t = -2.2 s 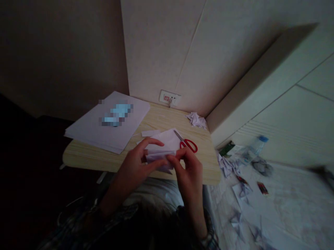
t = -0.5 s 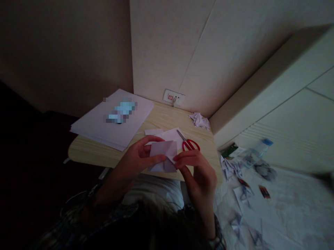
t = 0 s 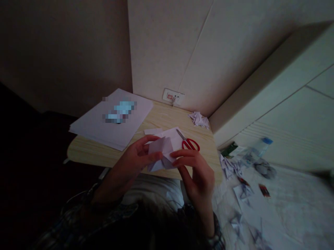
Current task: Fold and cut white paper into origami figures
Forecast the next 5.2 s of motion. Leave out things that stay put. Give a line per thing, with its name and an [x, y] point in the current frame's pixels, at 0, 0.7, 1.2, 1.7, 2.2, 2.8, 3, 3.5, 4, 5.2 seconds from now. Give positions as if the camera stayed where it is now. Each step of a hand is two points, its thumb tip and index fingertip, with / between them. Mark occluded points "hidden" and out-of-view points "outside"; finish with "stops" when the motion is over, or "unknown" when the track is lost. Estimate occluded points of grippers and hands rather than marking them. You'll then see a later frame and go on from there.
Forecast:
folded white paper origami: [162, 153] [159, 150] [161, 158] [162, 162] [163, 160] [162, 160] [162, 160] [164, 164] [163, 164] [161, 165]
left hand: [168, 154]/[160, 141] [167, 151]/[156, 138] [166, 160]/[161, 143] [168, 161]/[166, 154] [168, 161]/[160, 159] [171, 161]/[165, 152] [170, 158]/[165, 151] [172, 163]/[170, 157] [170, 158]/[166, 160] [168, 156]/[166, 159]
right hand: [177, 162]/[172, 168] [172, 153]/[174, 156] [173, 157]/[176, 160] [171, 156]/[173, 160] [173, 156]/[176, 160] [173, 157]/[178, 164] [172, 156]/[178, 156] [176, 154]/[178, 159] [173, 154]/[178, 154] [168, 156]/[171, 168]

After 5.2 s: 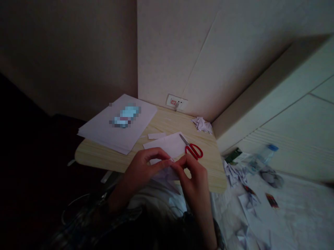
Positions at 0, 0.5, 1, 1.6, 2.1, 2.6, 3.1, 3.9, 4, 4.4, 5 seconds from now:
folded white paper origami: [165, 170] [166, 169] [167, 168] [167, 168] [164, 158] [171, 169] [170, 169] [165, 154] [164, 153] [164, 154] [166, 156]
left hand: [171, 161]/[170, 164] [170, 156]/[167, 161] [170, 162]/[164, 165] [169, 161]/[166, 165] [161, 146]/[151, 150] [171, 163]/[161, 158] [173, 170]/[167, 158] [168, 154]/[164, 145] [167, 152]/[164, 144] [166, 152]/[162, 145] [171, 158]/[167, 146]
right hand: [172, 161]/[174, 173] [170, 162]/[174, 175] [166, 167]/[170, 174] [166, 164]/[171, 176] [182, 177]/[169, 160] [176, 162]/[179, 169] [176, 162]/[176, 164] [176, 167]/[184, 148] [176, 168]/[182, 152] [173, 170]/[177, 160] [177, 165]/[176, 168]

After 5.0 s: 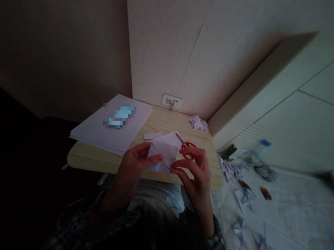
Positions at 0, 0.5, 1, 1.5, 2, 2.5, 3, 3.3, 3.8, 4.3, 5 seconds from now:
left hand: [167, 157]/[162, 146] [167, 153]/[163, 144] [165, 151]/[163, 145] [167, 154]/[162, 146] [169, 154]/[163, 148] [169, 156]/[163, 150] [169, 155]/[163, 147] [168, 156]/[162, 146] [170, 157]/[163, 147] [169, 157]/[163, 146] [166, 157]/[163, 150]
right hand: [173, 165]/[172, 168] [174, 157]/[171, 162] [172, 157]/[167, 158] [173, 156]/[169, 159] [173, 153]/[174, 157] [174, 154]/[175, 158] [174, 153]/[177, 153] [176, 152]/[178, 155] [176, 151]/[178, 156] [175, 152]/[178, 156] [176, 150]/[178, 151]

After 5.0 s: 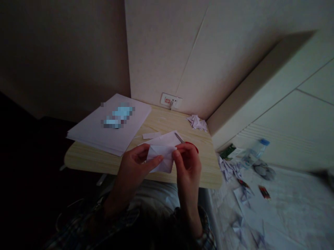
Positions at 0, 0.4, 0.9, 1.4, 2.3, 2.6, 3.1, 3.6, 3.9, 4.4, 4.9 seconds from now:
folded white paper origami: [160, 158] [160, 157] [160, 153] [161, 154] [158, 151] [160, 154] [162, 156] stops
left hand: [164, 157]/[161, 150] [165, 155]/[161, 149] [163, 151]/[159, 149] [165, 155]/[155, 146] [163, 153]/[154, 141] [164, 158]/[157, 142] [167, 160]/[159, 145] [166, 162]/[162, 151] [166, 162]/[162, 152] [166, 159]/[160, 152] [166, 159]/[158, 153]
right hand: [175, 150]/[177, 150] [172, 151]/[171, 156] [166, 154]/[169, 162] [164, 154]/[169, 166] [167, 154]/[167, 158] [170, 155]/[171, 160] [171, 156]/[173, 151] [166, 157]/[165, 153] [168, 158]/[164, 157] [170, 157]/[166, 160] [172, 156]/[168, 157]

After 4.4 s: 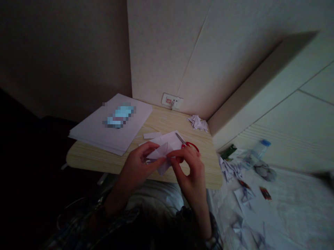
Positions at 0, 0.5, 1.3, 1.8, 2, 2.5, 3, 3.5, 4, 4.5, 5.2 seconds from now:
right hand: [171, 156]/[167, 160] [173, 155]/[169, 157] [173, 157]/[170, 158] [174, 156]/[173, 156] [175, 157]/[173, 157] [176, 157]/[173, 160] [175, 157]/[172, 160] [174, 155]/[175, 156] [174, 153]/[176, 155] [175, 153]/[176, 152] [174, 152]/[174, 157]

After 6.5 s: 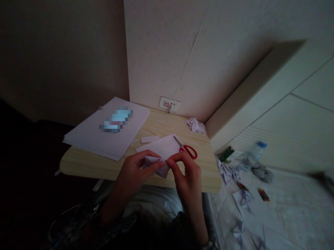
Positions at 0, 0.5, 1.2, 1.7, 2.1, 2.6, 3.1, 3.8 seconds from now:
folded white paper origami: [157, 166] [156, 167] [158, 165] [158, 163] [160, 161] [157, 159] [160, 154] [164, 151]
left hand: [164, 162]/[160, 163] [160, 159]/[157, 163] [164, 162]/[160, 163] [164, 162]/[160, 161] [165, 165]/[159, 151] [161, 160]/[155, 150] [165, 153]/[159, 147] [168, 150]/[163, 144]
right hand: [168, 159]/[168, 165] [165, 159]/[166, 168] [168, 158]/[167, 162] [168, 157]/[168, 165] [168, 157]/[169, 166] [167, 159]/[167, 164] [171, 157]/[171, 160] [174, 156]/[173, 160]

